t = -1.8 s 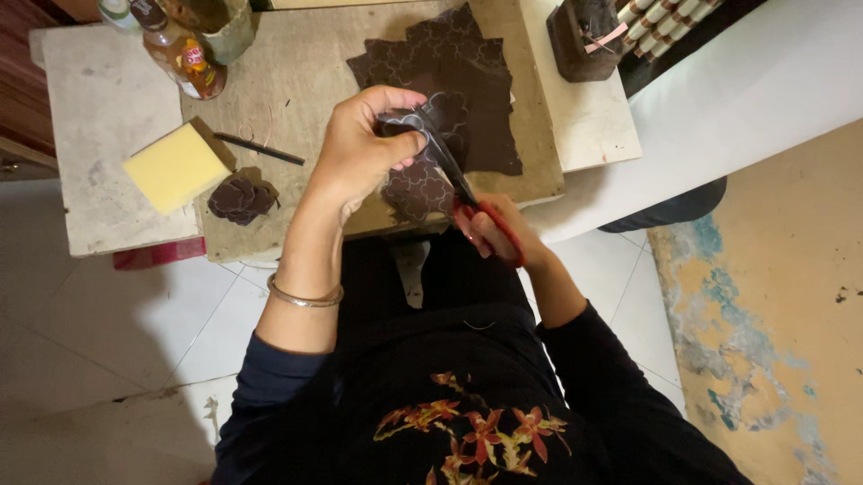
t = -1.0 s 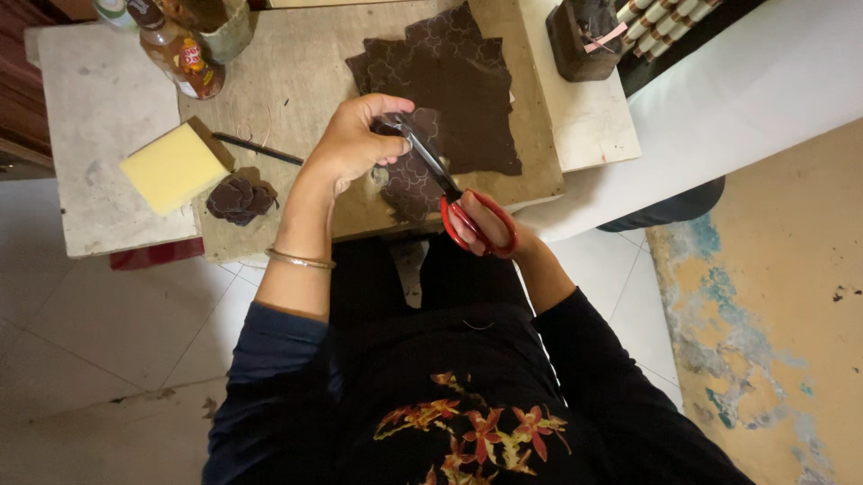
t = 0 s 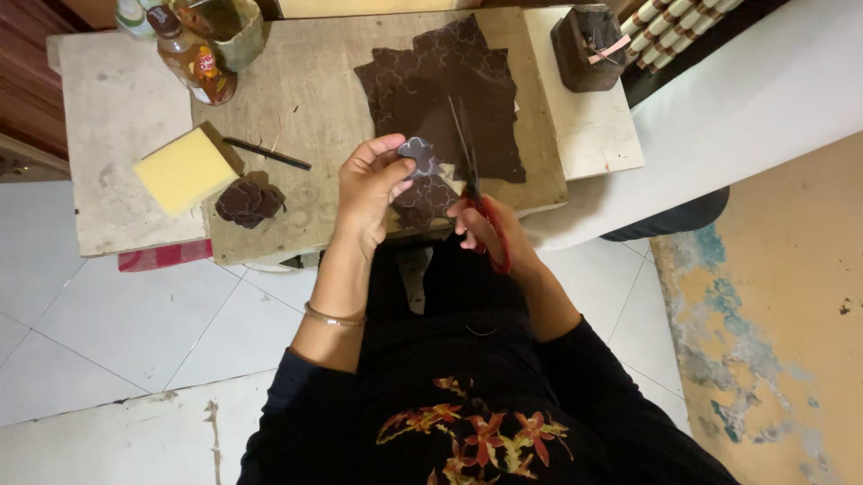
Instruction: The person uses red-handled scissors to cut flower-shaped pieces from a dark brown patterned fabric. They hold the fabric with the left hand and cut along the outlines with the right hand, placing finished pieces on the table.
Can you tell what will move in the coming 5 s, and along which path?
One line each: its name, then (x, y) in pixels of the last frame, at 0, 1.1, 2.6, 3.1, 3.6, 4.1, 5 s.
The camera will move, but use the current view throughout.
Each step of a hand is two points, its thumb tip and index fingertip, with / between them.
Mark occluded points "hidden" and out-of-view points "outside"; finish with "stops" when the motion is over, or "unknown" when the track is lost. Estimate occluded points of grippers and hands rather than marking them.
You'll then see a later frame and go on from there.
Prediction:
red-handled scissors: (475, 193) (457, 220) (463, 220) (459, 217) (483, 184) (497, 172) (456, 103)
small brown flower-shaped fabric piece: (417, 156) (416, 173) (411, 174) (407, 171) (425, 188) (445, 183) (442, 134)
left hand: (411, 162)/(404, 138) (426, 175)/(416, 168) (424, 180)/(418, 169) (419, 177)/(413, 165) (417, 180)/(425, 169) (443, 192)/(445, 172) (387, 201)/(384, 186)
right hand: (466, 211)/(455, 212) (447, 248)/(438, 229) (474, 246)/(469, 253) (457, 235)/(462, 253) (462, 214)/(453, 207) (459, 194)/(466, 209) (435, 112)/(444, 124)

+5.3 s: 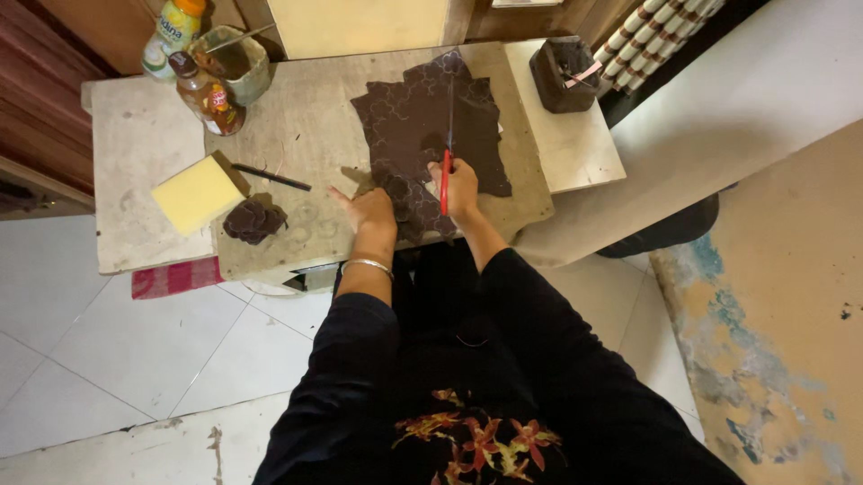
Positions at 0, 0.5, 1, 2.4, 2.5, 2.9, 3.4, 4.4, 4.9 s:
red-handled scissors: (448, 151) (459, 161) (453, 171) (509, 181) (513, 186) (507, 208) (487, 218) (465, 246) (466, 247)
small brown flower-shaped fabric piece: (434, 147) (441, 158) (435, 170) (454, 198) (454, 205) (448, 211) (424, 209) stops
left hand: (378, 211)/(374, 208) (371, 211)/(372, 200) (378, 233)/(371, 204) (452, 196)/(455, 188) (447, 204)/(452, 194) (450, 220)/(446, 206) (431, 214)/(416, 203) (433, 219)/(421, 218) (432, 219)/(416, 207)
right hand: (426, 156)/(435, 169) (434, 165)/(441, 173) (430, 175)/(437, 185) (472, 211)/(480, 219) (473, 219)/(480, 224) (468, 237)/(470, 235) (481, 259)/(456, 229) (488, 291)/(444, 265) (490, 292)/(479, 287)

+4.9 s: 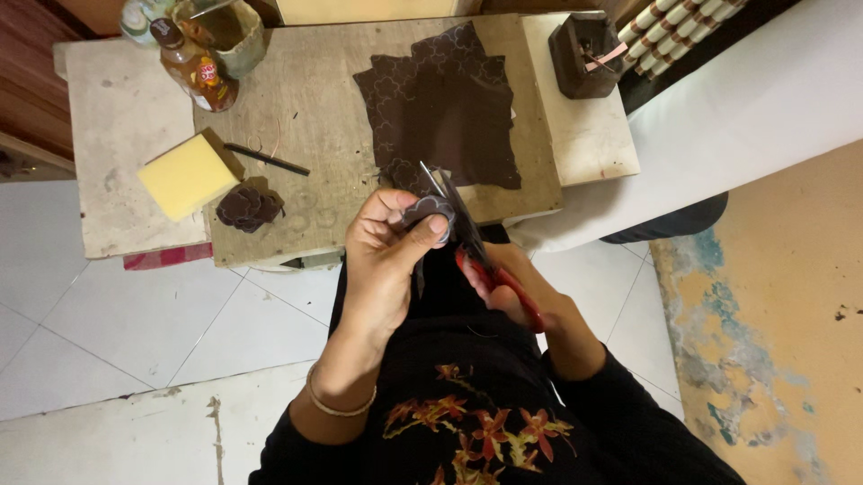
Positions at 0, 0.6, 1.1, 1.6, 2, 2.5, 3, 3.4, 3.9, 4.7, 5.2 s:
red-handled scissors: (472, 245) (480, 247) (481, 246) (476, 244) (478, 240) (488, 244) (491, 245) (492, 248) (490, 255) (491, 265) (492, 267)
small brown flower-shaped fabric piece: (427, 214) (425, 213) (425, 208) (424, 206) (419, 203) (419, 204) (421, 209) (425, 206) (399, 194) stops
left hand: (439, 219)/(422, 205) (440, 222)/(426, 205) (438, 218)/(427, 195) (439, 214)/(429, 195) (430, 207)/(413, 188) (432, 214)/(430, 194) (433, 216)/(435, 205) (434, 216)/(429, 195) (412, 202)/(410, 183) (417, 206)/(410, 183) (420, 208)/(413, 189)
right hand: (496, 299)/(482, 283) (517, 300)/(498, 283) (517, 296)/(501, 285) (521, 291)/(490, 286) (496, 279)/(478, 275) (482, 293)/(477, 250) (478, 290)/(489, 261) (497, 297)/(482, 265) (502, 309)/(490, 280) (495, 315)/(490, 285) (489, 315)/(499, 289)

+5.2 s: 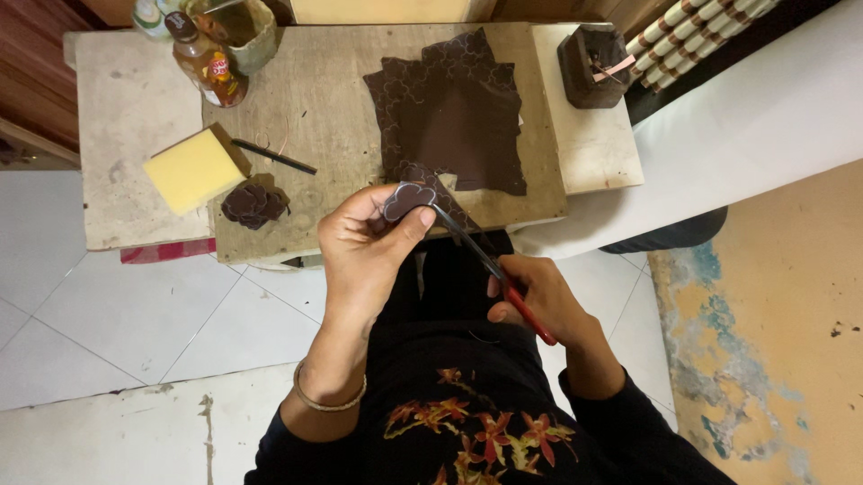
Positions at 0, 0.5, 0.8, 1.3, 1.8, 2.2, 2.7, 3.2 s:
red-handled scissors: (496, 272) (497, 274) (495, 272) (495, 264) (507, 251) (502, 251) (498, 250) (508, 223)
small brown flower-shaped fabric piece: (409, 201) (408, 202) (408, 202) (415, 201) (436, 228) (430, 230) (424, 230) (391, 185)
left hand: (428, 211)/(421, 191) (429, 211)/(422, 188) (429, 211)/(421, 189) (433, 211)/(430, 193) (448, 228)/(449, 232) (444, 231)/(447, 231) (440, 229)/(439, 229) (363, 184)/(385, 183)
right hand: (492, 321)/(502, 294) (494, 321)/(514, 302) (488, 315)/(512, 303) (495, 309)/(486, 285) (535, 298)/(500, 281) (533, 292)/(509, 286) (533, 284)/(524, 293) (514, 245)/(509, 264)

